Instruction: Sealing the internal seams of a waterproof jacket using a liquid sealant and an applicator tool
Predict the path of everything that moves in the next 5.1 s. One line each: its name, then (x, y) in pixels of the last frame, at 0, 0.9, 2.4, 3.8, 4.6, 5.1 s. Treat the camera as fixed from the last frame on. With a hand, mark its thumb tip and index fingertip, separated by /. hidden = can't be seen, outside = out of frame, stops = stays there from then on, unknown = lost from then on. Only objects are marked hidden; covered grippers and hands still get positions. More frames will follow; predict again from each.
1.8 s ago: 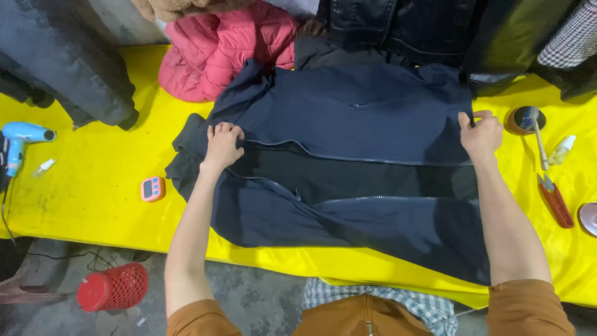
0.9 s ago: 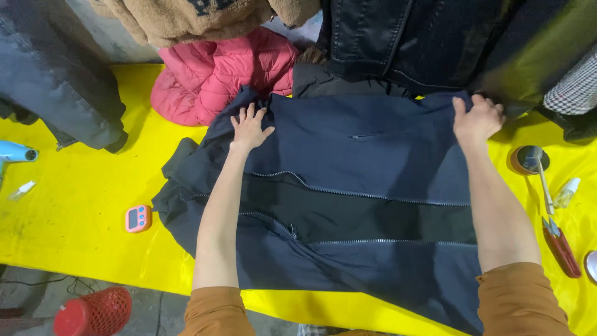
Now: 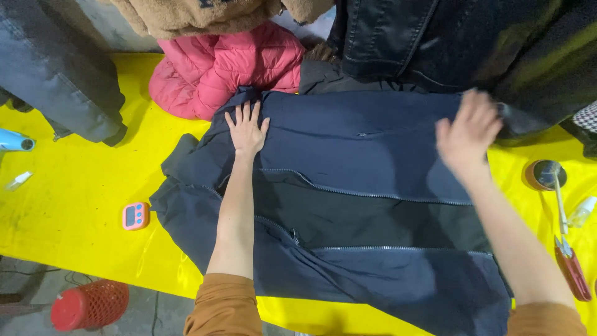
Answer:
navy zip-up jacket: (345, 205) (342, 213) (345, 220) (342, 198) (333, 192) (332, 195)
left hand: (268, 116)/(258, 100) (242, 157)/(243, 155) (241, 234)/(241, 219) (235, 183)/(234, 179) (235, 137)/(227, 122) (220, 118)/(220, 115)
right hand: (442, 122)/(473, 92) (390, 173)/(405, 153) (459, 274)/(457, 249) (463, 209)/(468, 202) (467, 143)/(479, 131) (482, 119)/(483, 119)

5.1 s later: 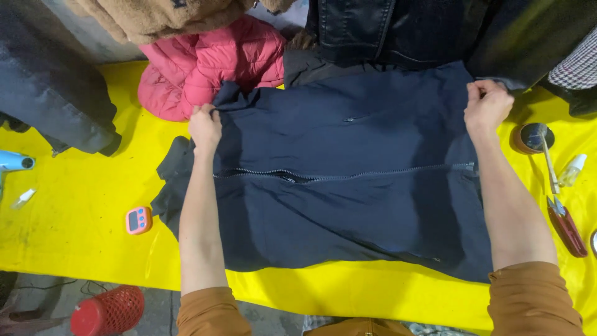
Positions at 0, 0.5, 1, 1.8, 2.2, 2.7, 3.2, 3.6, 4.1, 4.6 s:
navy zip-up jacket: (331, 175) (336, 166) (335, 167) (338, 143) (336, 149) stops
left hand: (213, 111)/(214, 108) (193, 79)/(192, 77) (268, 140)/(265, 121) (267, 149)/(262, 143) (338, 177)/(335, 155) (265, 186)/(246, 165) (268, 183)/(242, 164) (344, 158)/(341, 136) (346, 159)/(337, 136) (316, 162)/(313, 143)
right hand: (473, 83)/(474, 83) (495, 57)/(491, 58) (388, 146)/(385, 135) (420, 135)/(424, 121) (323, 206)/(320, 188) (421, 169)/(432, 150) (446, 166)/(463, 142) (346, 171)/(343, 144) (449, 139)/(473, 118) (470, 133)/(472, 120)

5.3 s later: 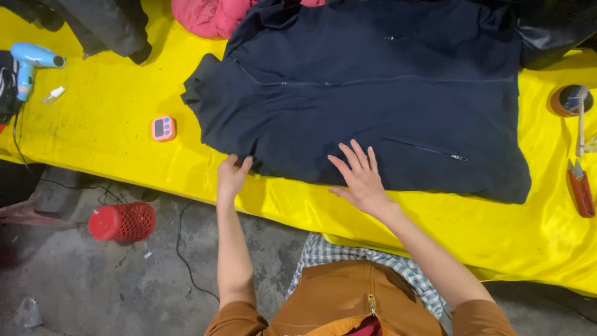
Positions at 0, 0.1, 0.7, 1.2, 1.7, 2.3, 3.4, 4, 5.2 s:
navy zip-up jacket: (364, 93) (364, 93) (369, 93) (370, 91) (371, 97) (366, 94) (364, 94) (378, 99) (380, 98)
left hand: (253, 155)/(248, 159) (253, 136)/(248, 136) (323, 68)/(314, 47) (259, 118)/(262, 115) (278, 203)/(287, 190) (268, 135)/(247, 131) (248, 253)/(247, 238) (406, 82)/(410, 69) (235, 70)/(239, 69)
right hand: (332, 188)/(330, 158) (346, 173)/(342, 163) (362, 149)/(372, 127) (357, 146)/(368, 127) (364, 155)/(367, 133) (382, 194)/(379, 158) (344, 207)/(339, 202) (415, 187)/(396, 169) outside

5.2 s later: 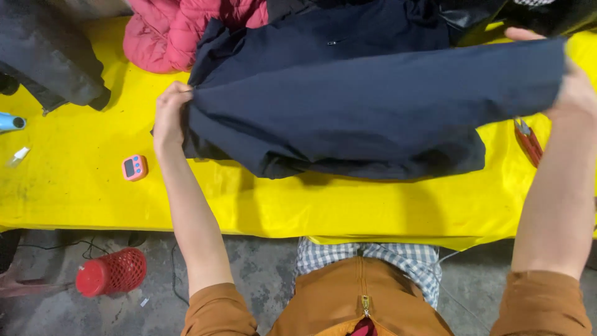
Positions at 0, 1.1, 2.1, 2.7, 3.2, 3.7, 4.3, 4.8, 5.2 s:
small clear bottle with white top: (531, 99) (531, 99) (531, 99) (531, 99) (531, 99) (549, 94) (400, 110) (408, 115) (364, 120)
left hand: (189, 95)/(192, 94) (290, 127)/(267, 106) (354, 117)/(354, 97) (357, 119)/(352, 98) (358, 118)/(353, 95) (359, 118)/(353, 96) (359, 119)/(354, 98) (328, 112)/(321, 92) (305, 119)/(294, 103)
right hand: (528, 77)/(522, 49) (419, 102)/(428, 79) (355, 118)/(354, 95) (423, 93)/(445, 72) (497, 77)/(509, 59) (544, 85)/(558, 93) (395, 111)/(397, 96) (409, 116)/(406, 106) (357, 124)/(360, 110)

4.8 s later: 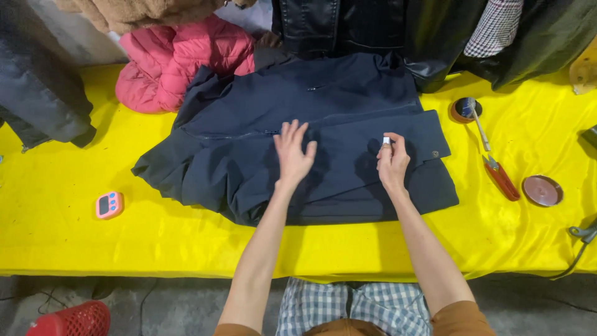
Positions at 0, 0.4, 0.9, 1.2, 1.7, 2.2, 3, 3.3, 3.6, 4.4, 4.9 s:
small clear bottle with white top: (386, 145) (344, 150) (366, 129) (380, 120) (377, 119) (364, 136) (348, 146) (370, 164) (375, 157) (387, 139) (380, 153)
left hand: (313, 143)/(306, 124) (291, 150)/(281, 135) (284, 148)/(278, 135) (297, 151)/(297, 145) (297, 150)/(293, 135) stops
right hand: (387, 145)/(384, 137) (340, 151)/(342, 139) (362, 132)/(367, 123) (379, 124)/(382, 115) (376, 122)/(378, 112) (361, 138)/(362, 129) (348, 149)/(350, 141) (369, 168)/(371, 160) (401, 134)/(406, 134) (385, 141)/(390, 134) (376, 154)/(379, 149)

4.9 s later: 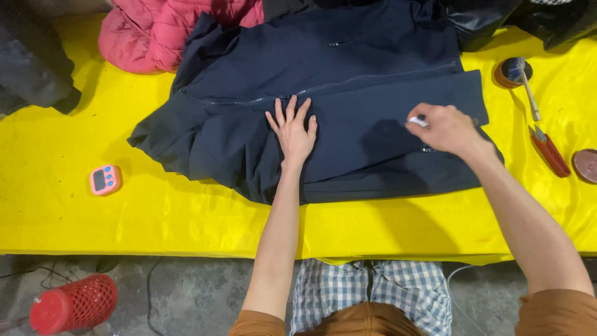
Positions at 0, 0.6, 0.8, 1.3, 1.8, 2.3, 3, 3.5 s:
small clear bottle with white top: (419, 122) (384, 108) (421, 102) (409, 112) (447, 101) (455, 94) (363, 129) (438, 119)
right hand: (410, 124)/(412, 117) (376, 111)/(377, 105) (413, 107)/(416, 97) (399, 111)/(405, 110) (432, 98)/(445, 97) (446, 95)/(452, 87) (352, 129)/(356, 127) (424, 116)/(435, 115)

